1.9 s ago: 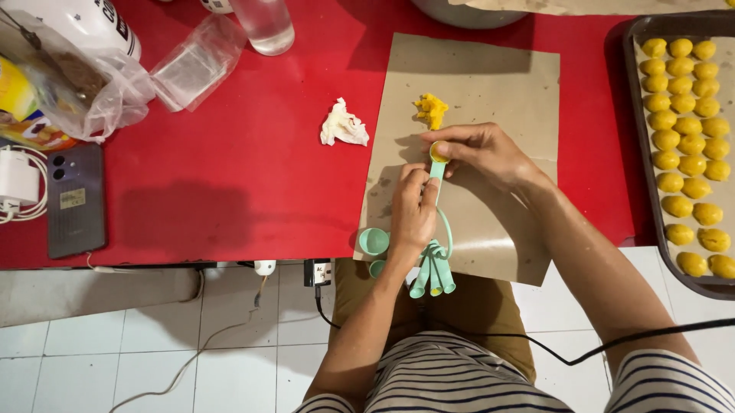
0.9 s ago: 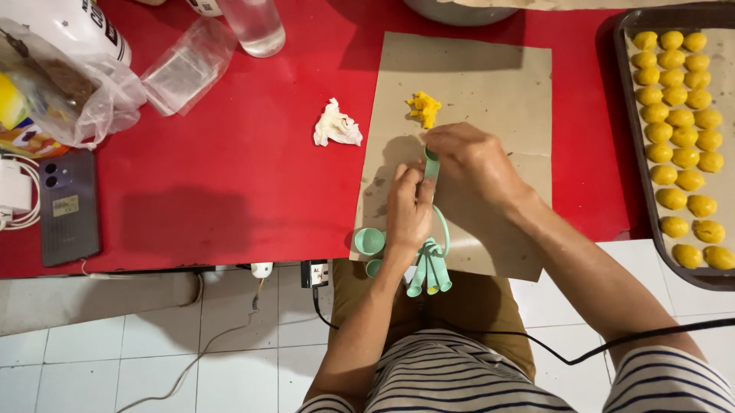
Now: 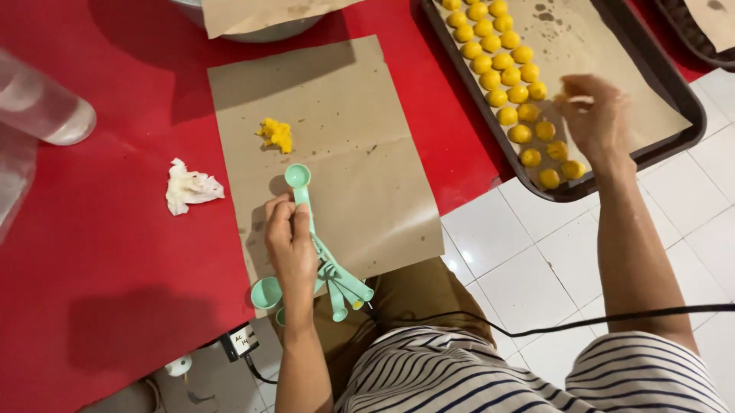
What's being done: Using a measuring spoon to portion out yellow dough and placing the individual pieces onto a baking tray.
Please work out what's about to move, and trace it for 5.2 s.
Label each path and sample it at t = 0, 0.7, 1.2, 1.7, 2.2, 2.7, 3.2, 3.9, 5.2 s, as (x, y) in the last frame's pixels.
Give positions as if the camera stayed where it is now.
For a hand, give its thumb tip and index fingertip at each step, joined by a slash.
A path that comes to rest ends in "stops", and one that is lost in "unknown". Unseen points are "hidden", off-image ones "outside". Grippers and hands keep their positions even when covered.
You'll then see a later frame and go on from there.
yellow dough piece: (563, 99) (547, 110) (541, 114) stops
yellow dough piece: hidden hidden hidden hidden hidden (277, 130) (290, 132) hidden (310, 136)
right hand: (560, 103)/(563, 82) (550, 109)/(551, 94) (543, 100)/(542, 83) (478, 72)/(479, 60) (273, 152)/(259, 137) (282, 133)/(272, 122) (289, 146)/(282, 127) (306, 135)/(295, 125) (308, 148)/(299, 130)

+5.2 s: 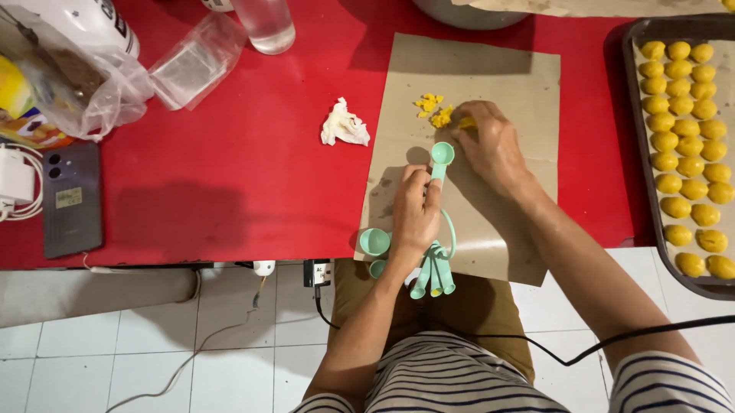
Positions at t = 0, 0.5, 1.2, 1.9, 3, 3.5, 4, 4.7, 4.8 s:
yellow dough piece: (465, 122) (470, 123) (471, 126) (472, 130) hidden hidden (446, 154) stops
right hand: (457, 132)/(458, 113) (464, 133)/(465, 110) (469, 131)/(456, 120) (467, 137)/(463, 119) (453, 162)/(432, 152) (432, 152)/(429, 140) (446, 148)/(434, 135) (449, 145)/(433, 138) (449, 141)/(431, 137)

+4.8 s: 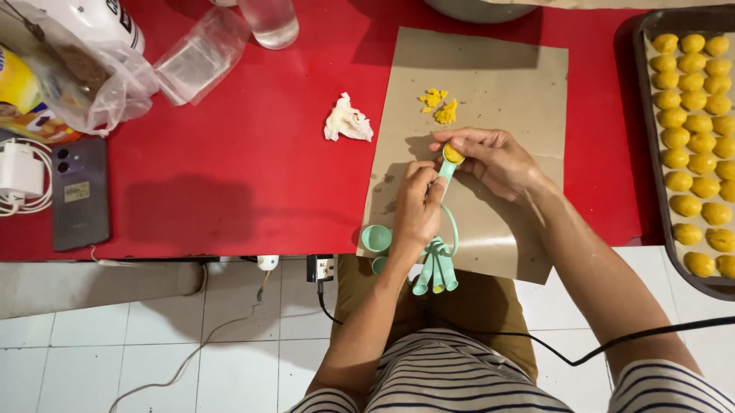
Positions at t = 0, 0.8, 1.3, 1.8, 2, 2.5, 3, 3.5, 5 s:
yellow dough piece: (454, 153) (454, 155) (454, 152) (455, 150) (454, 150) (452, 153) (561, 151) (697, 149) hidden
right hand: (454, 138)/(436, 134) (446, 146)/(434, 137) (459, 138)/(437, 134) (446, 158)/(433, 137) (449, 156)/(434, 140) (447, 159)/(433, 145) (454, 159)/(441, 154) (707, 148)/(703, 134) (449, 124)/(448, 95)

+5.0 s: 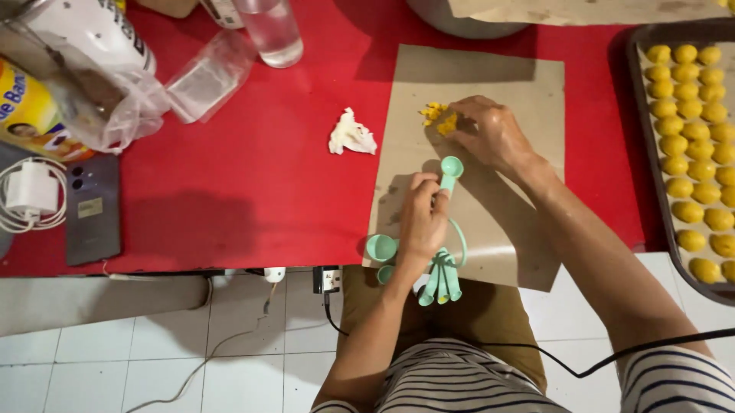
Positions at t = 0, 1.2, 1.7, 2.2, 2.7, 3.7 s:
yellow dough piece: (448, 124) hidden hidden (457, 162) stops
right hand: (451, 136)/(449, 108) (469, 127)/(460, 121) (470, 143)/(457, 137) (455, 168)/(449, 155) (464, 154)/(455, 142) (458, 152)/(443, 140)

